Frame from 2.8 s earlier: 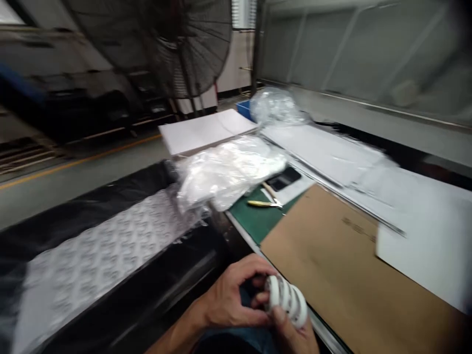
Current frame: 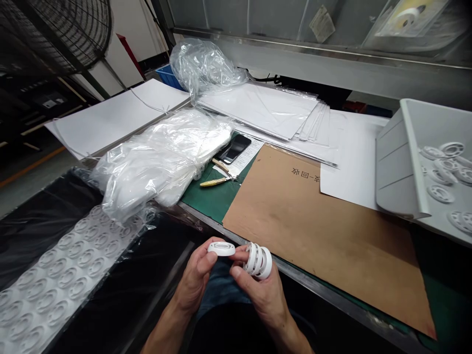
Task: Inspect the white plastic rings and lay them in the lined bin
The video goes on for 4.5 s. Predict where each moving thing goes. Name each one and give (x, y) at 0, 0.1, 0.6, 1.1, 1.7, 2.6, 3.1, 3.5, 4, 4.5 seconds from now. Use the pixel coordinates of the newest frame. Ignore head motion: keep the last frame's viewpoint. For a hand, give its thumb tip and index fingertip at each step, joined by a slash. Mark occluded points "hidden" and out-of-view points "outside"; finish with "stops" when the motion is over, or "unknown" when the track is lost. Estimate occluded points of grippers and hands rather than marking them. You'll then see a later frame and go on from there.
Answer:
white plastic ring: (221, 249) (222, 250) (226, 257) (230, 262) (236, 270) (233, 269) (231, 268) (236, 274) (229, 269) (235, 263)
white plastic ring: (251, 258) (253, 257) (259, 257) (262, 259) (263, 261) (262, 256) (261, 260) (265, 254) stops
white plastic ring: (258, 261) (259, 260) (266, 260) (270, 263) (270, 264) (270, 258) (268, 262) (272, 256) stops
white plastic ring: (265, 264) (266, 263) (274, 264) (279, 265) (278, 267) (278, 260) (276, 264) (279, 259) stops
left hand: (219, 251)/(229, 251) (219, 253)/(229, 251) (223, 274)/(231, 249) (225, 285)/(236, 250) (235, 298)/(240, 256) (229, 298)/(243, 258) (231, 294)/(237, 255) (236, 300)/(243, 262) (229, 297)/(240, 260) (238, 278)/(237, 249)
right hand: (232, 271)/(229, 257) (233, 271)/(229, 257) (238, 269)/(233, 262) (240, 272)/(237, 269) (243, 272)/(243, 277) (249, 264)/(247, 272) (239, 271)/(240, 277) (246, 252)/(245, 265) (247, 255)/(245, 269) (245, 252)/(242, 264)

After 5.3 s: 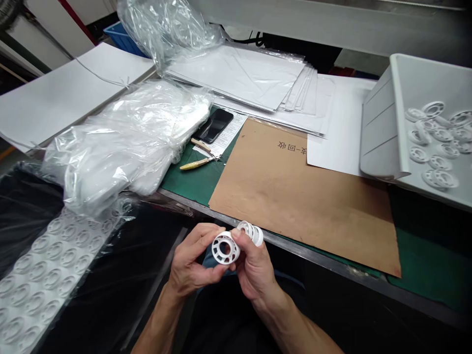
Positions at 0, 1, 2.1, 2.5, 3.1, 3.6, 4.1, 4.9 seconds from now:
white plastic ring: (225, 248) (218, 247) (216, 251) (215, 251) (208, 260) (193, 281) (188, 281) (181, 286)
white plastic ring: (246, 233) (243, 235) (243, 237) (244, 237) (248, 238) (249, 243) (246, 244) (243, 246)
white plastic ring: (257, 237) (256, 238) (257, 240) (258, 240) (261, 240) (259, 244) (257, 244) (254, 247)
left hand: (228, 262)/(224, 232) (224, 273)/(228, 234) (227, 266)/(224, 233) (225, 268)/(224, 233) (209, 288)/(228, 245) (190, 305)/(228, 264) (187, 304)/(225, 261) (181, 308)/(222, 263)
right hand: (233, 229)/(234, 241) (237, 227)/(226, 243) (237, 231)/(224, 241) (238, 232)/(227, 244) (242, 234)/(233, 243) (244, 238)/(237, 249) (241, 240)/(235, 251) (238, 242)/(232, 254)

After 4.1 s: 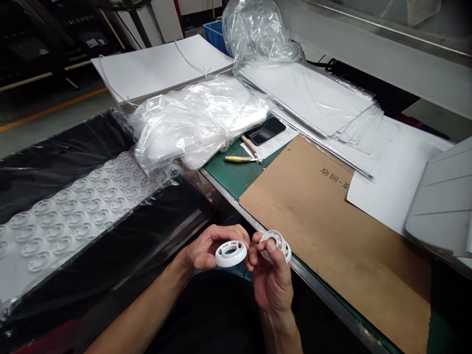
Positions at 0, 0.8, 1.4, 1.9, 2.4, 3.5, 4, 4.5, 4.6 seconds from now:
white plastic ring: (231, 253) (228, 252) (227, 251) (229, 252) (233, 254) (246, 238) outside stops
white plastic ring: (272, 246) (269, 246) (268, 245) (271, 244) (272, 245) (271, 244) (405, 311) (296, 250) (286, 248)
white plastic ring: hidden hidden hidden hidden hidden (277, 247) (413, 322) (302, 255) (293, 254)
white plastic ring: (283, 251) (280, 252) (279, 251) (281, 250) (283, 249) (284, 250) (420, 334) (309, 262) (302, 259)
left hand: (214, 272)/(247, 253) (208, 273)/(244, 252) (207, 272)/(243, 249) (213, 272)/(246, 248) (215, 282)/(245, 247) (241, 248)/(252, 227) unknown
right hand: (269, 240)/(258, 248) (265, 240)/(255, 249) (265, 240)/(255, 248) (267, 239)/(257, 247) (268, 239)/(258, 248) (251, 251)/(253, 249) (400, 294)/(366, 281) (287, 263)/(270, 255) (274, 255)/(263, 248)

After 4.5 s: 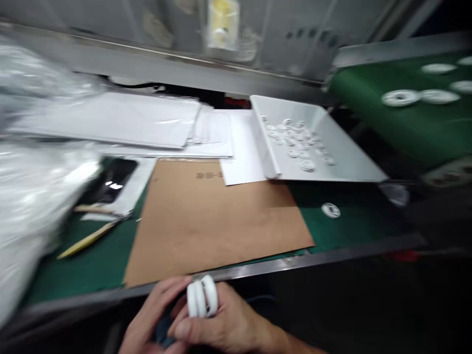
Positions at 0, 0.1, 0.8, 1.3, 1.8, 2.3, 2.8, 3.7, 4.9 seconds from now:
white plastic ring: (192, 300) (183, 310) (119, 344) (132, 335) (142, 338) (134, 345) (136, 346) (142, 338) (151, 334)
white plastic ring: (201, 298) (194, 305) (164, 316) (169, 308) (180, 296) (178, 301) (176, 305) (182, 300) (178, 307)
white plastic ring: (210, 295) (204, 300) (174, 312) (179, 305) (189, 293) (190, 298) (189, 300) (194, 296) (186, 303)
left hand: (193, 319)/(192, 284) (177, 337)/(178, 297) outside/(114, 323) outside/(124, 316) (156, 353)/(131, 321) (151, 348)/(116, 333) outside/(128, 323) outside/(142, 316) outside/(141, 320)
right hand: (171, 348)/(172, 340) (160, 351)/(160, 343) (126, 353)/outside (133, 343)/(123, 351) (150, 331)/(139, 332) (149, 347)/(145, 344) outside/(141, 351) (150, 341)/(156, 346) (158, 326)/(159, 336)

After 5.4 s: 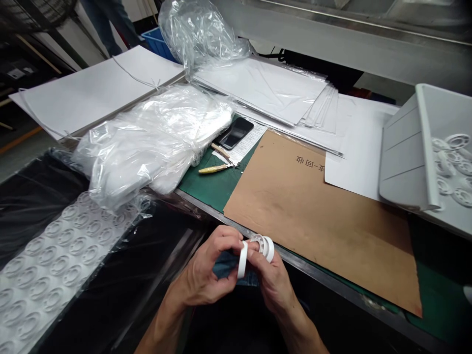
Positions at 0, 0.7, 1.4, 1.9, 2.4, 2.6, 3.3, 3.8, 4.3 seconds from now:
white plastic ring: (243, 260) (229, 261) hidden hidden hidden hidden hidden hidden hidden
white plastic ring: (260, 247) (258, 263) hidden hidden (262, 263) (270, 257) (252, 245) stops
white plastic ring: (268, 250) (269, 263) hidden hidden hidden (289, 260) (282, 253) stops
left hand: (233, 270)/(247, 250) (232, 281)/(229, 247) unknown
right hand: (245, 249)/(238, 261) (233, 271)/(234, 269) unknown

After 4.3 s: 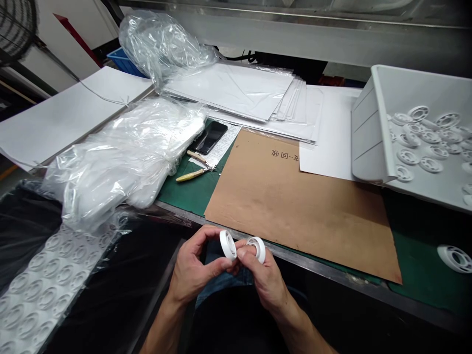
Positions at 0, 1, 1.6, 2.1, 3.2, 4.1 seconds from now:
white plastic ring: (228, 245) (230, 256) (220, 243) (221, 246) (221, 256) (193, 271)
white plastic ring: (256, 251) (256, 250) (256, 251) (260, 250) (259, 253) (238, 262)
left hand: (233, 260)/(225, 237) (230, 270)/(229, 240) (224, 252)/(221, 243) (220, 257)/(228, 243) (221, 264)/(220, 239) (203, 289)/(195, 255)
right hand: (237, 249)/(230, 269) (237, 249)/(237, 273) (237, 250)/(227, 261) (238, 252)/(227, 255) (230, 266)/(228, 265) (213, 281)/(210, 278)

